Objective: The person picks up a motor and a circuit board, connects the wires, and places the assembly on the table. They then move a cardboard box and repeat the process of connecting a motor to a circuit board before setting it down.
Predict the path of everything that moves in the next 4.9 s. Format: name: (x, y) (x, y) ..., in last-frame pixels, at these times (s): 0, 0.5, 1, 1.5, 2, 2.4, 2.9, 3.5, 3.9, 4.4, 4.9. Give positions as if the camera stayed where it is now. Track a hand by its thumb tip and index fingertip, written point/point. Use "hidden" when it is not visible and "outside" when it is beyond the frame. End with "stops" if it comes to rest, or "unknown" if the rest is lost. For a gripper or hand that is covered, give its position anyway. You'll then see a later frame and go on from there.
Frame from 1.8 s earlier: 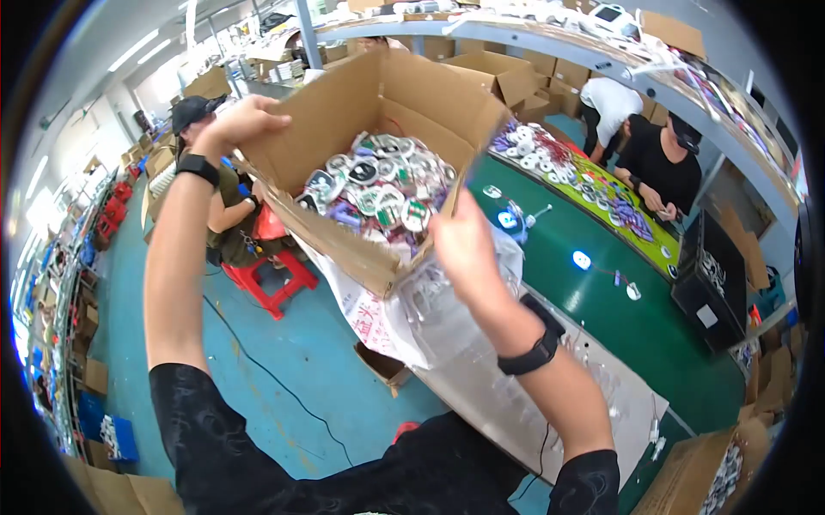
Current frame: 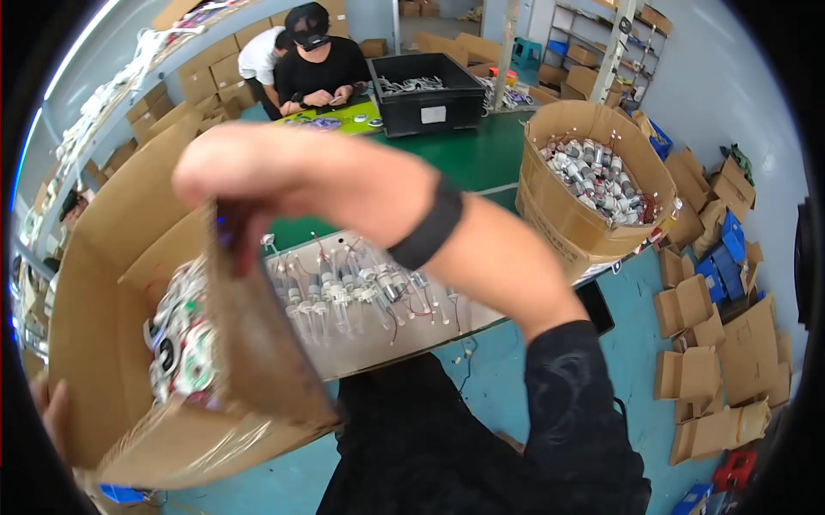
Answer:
open cardboard box of wired circuit boards: (181, 315) (387, 180) (424, 119) (469, 113) (470, 117) (448, 125) (422, 138) (420, 134) (416, 136) (440, 133) (432, 140)
small silver and white motor with red wires: hidden hidden (483, 220) (483, 220) (483, 220) (483, 220) (483, 220) (478, 212) (482, 224) (507, 259) (488, 274)
left hand: (62, 387)/(64, 377) (211, 173)/(217, 181) (336, 97)/(342, 101) (408, 109)/(410, 119) (422, 129)/(419, 135) (380, 121)/(381, 136) (352, 139)/(352, 152) (364, 148)/(371, 152) (351, 145)/(361, 151) (410, 116)/(418, 125) (392, 126)/(381, 137)
right hand: (191, 190)/(197, 207) (489, 59)/(480, 57) (486, 52)/(474, 48) (539, 62)/(531, 54) (534, 63)/(530, 60) (514, 73)/(509, 64) (482, 86)/(476, 79) (478, 221)/(487, 210) (482, 234)/(486, 226) (503, 265)/(504, 252) (474, 123)/(491, 130)

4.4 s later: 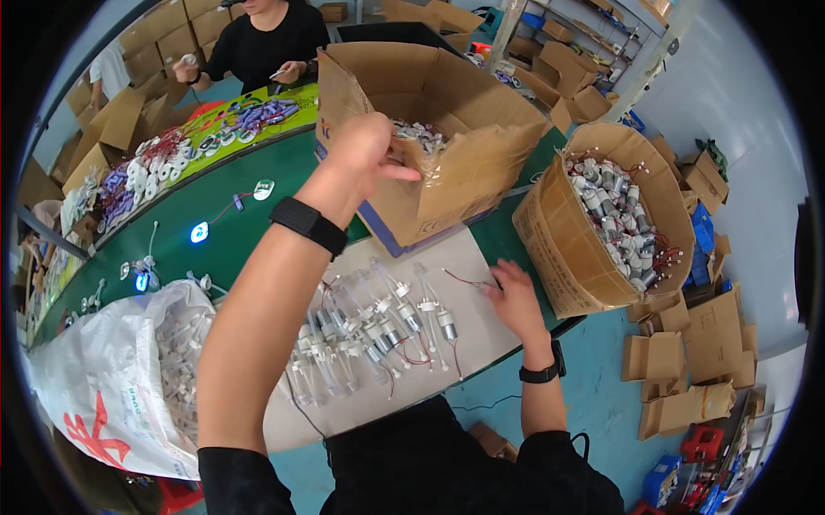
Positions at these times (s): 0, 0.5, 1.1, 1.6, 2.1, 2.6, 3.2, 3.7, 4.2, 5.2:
open cardboard box of wired circuit boards: (429, 144) (415, 152) (444, 150) (439, 148) (441, 149) (450, 145) (425, 155) (442, 148) (405, 139) (452, 175)
small silver and white motor with red wires: (496, 285) (474, 311) stops
left hand: (390, 121)/(398, 132) (363, 134)/(344, 144) (407, 159)/(421, 155) (412, 144)/(383, 158) (333, 92)/(310, 110) (338, 140)/(350, 148) (307, 124)/(317, 138) (310, 133)/(305, 145) (309, 141)/(309, 150) (126, 179)/(166, 186)
right hand: (491, 289)/(491, 275) (476, 134)/(492, 139) (506, 135)/(505, 137) (485, 249)/(505, 199) (496, 267)/(524, 235) (511, 235)/(531, 212) (584, 336)/(599, 327) (522, 223)/(551, 191) (492, 90)/(493, 95) (660, 21)/(665, 17)

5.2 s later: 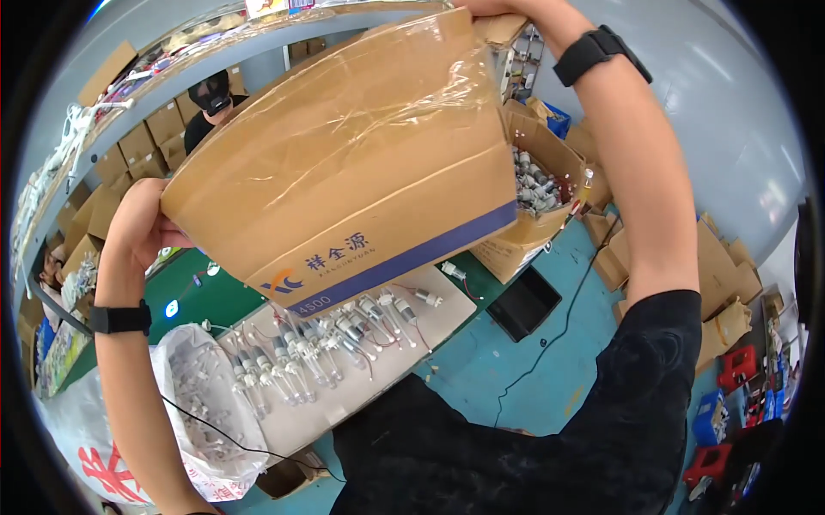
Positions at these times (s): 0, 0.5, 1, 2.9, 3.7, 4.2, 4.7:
open cardboard box of wired circuit boards: (355, 167) (441, 241) (667, 347) (554, 369) (558, 371) (572, 390) outside
left hand: (178, 190)/(200, 198) (268, 84)/(296, 106) (591, 307)/(581, 310) (506, 394)/(504, 397) (526, 418)/(521, 419) (529, 442)/(524, 440) outside

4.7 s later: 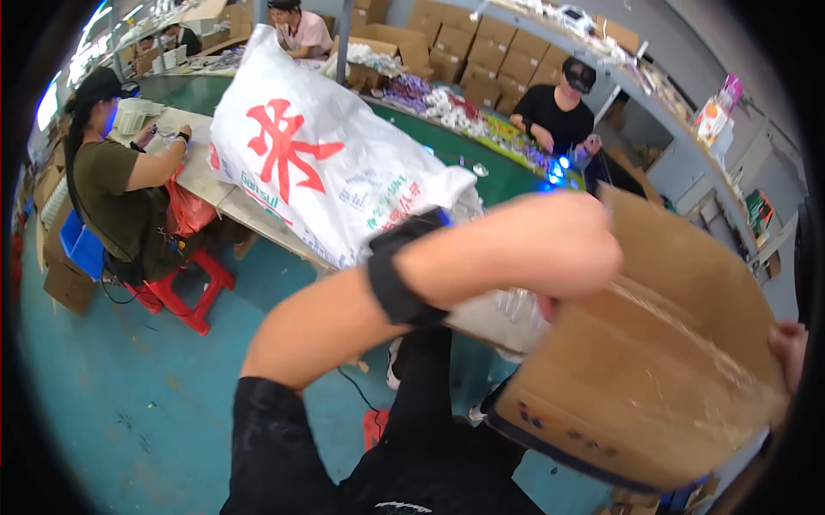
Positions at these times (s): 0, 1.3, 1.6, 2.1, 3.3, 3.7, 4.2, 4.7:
open cardboard box of wired circuit boards: (644, 354) (416, 129) (396, 136) (386, 103) (386, 149) (380, 151) stops
left hand: (571, 287)/(550, 287) (378, 154)/(296, 122) (300, 58)/(290, 68) (285, 2)/(277, 6) (399, 137)/(407, 99) (397, 169)/(362, 119) (492, 298)/(504, 266) (481, 300)/(469, 261)

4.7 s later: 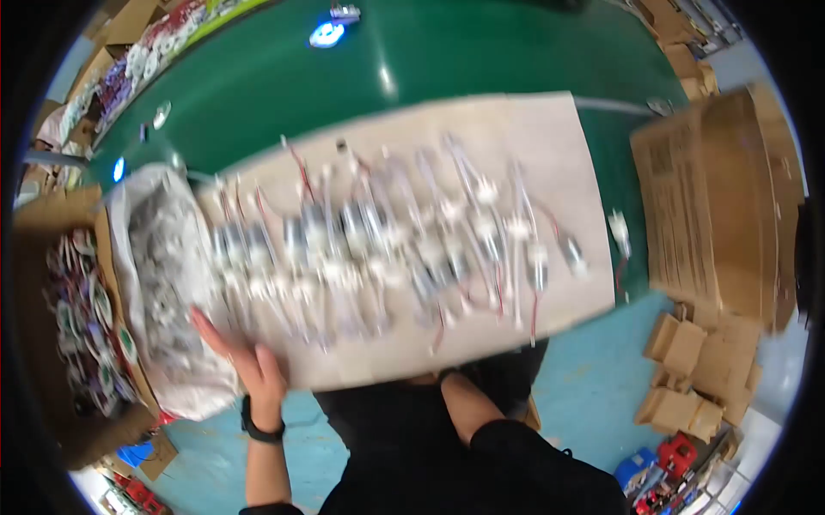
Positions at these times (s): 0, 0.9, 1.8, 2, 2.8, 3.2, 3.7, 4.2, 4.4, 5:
small silver and white motor with red wires: (620, 233) (620, 233) (605, 161) (595, 159) (615, 181) (600, 172) (621, 160) (623, 187) stops
white circuit board with purple battery and blue light: (161, 115) (161, 115) (161, 115) (161, 115) (161, 115) (161, 115) (161, 115) (161, 115) (161, 115) (146, 143)
left hand: (261, 343)/(200, 316) (244, 351)/(204, 332) (165, 417)/(142, 342) (144, 361)/(125, 294) (203, 359)/(195, 331) (164, 299)/(161, 255) (186, 314)/(181, 290) (271, 360)/(233, 337) (295, 380)/(250, 364) (301, 370)/(281, 356)
right hand: (400, 353)/(409, 347) (462, 428)/(446, 413) (603, 167)/(613, 140) (592, 164)/(610, 133) (610, 239)/(605, 210) (610, 198)/(592, 174) (621, 168)/(621, 148) (533, 10)/outside (172, 65)/(165, 59) (154, 141)/(146, 133)

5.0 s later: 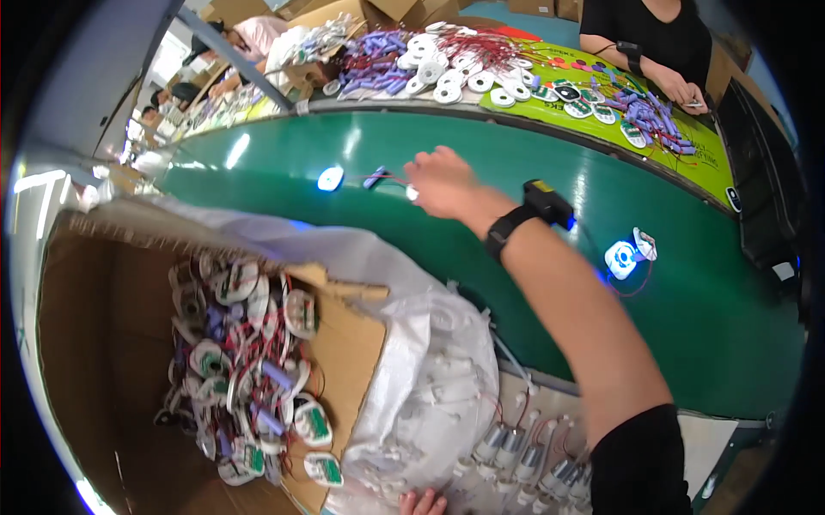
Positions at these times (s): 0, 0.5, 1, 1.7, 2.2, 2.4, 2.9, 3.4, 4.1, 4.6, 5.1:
small silver and white motor with red wires: outside outside outside outside outside (657, 504) (655, 497) (652, 490) (683, 490) (683, 495) outside
white circuit board with purple battery and blue light: (414, 192) (651, 343) (669, 335) stops
white plastic connector with clear tubes: (487, 319) (487, 319) (487, 319) (487, 319) (487, 319) (487, 319) (487, 319) (487, 319) (487, 319) (466, 312) (462, 405)
left hand: (455, 511)/(451, 499) (455, 503)/(450, 487) outside outside outside outside outside outside/(477, 497) (434, 340)/(451, 314) (453, 330)/(444, 310) (471, 431)/(476, 403)
right hand: (425, 197)/(418, 177) (653, 347)/(649, 297) (701, 484)/(710, 464) unknown

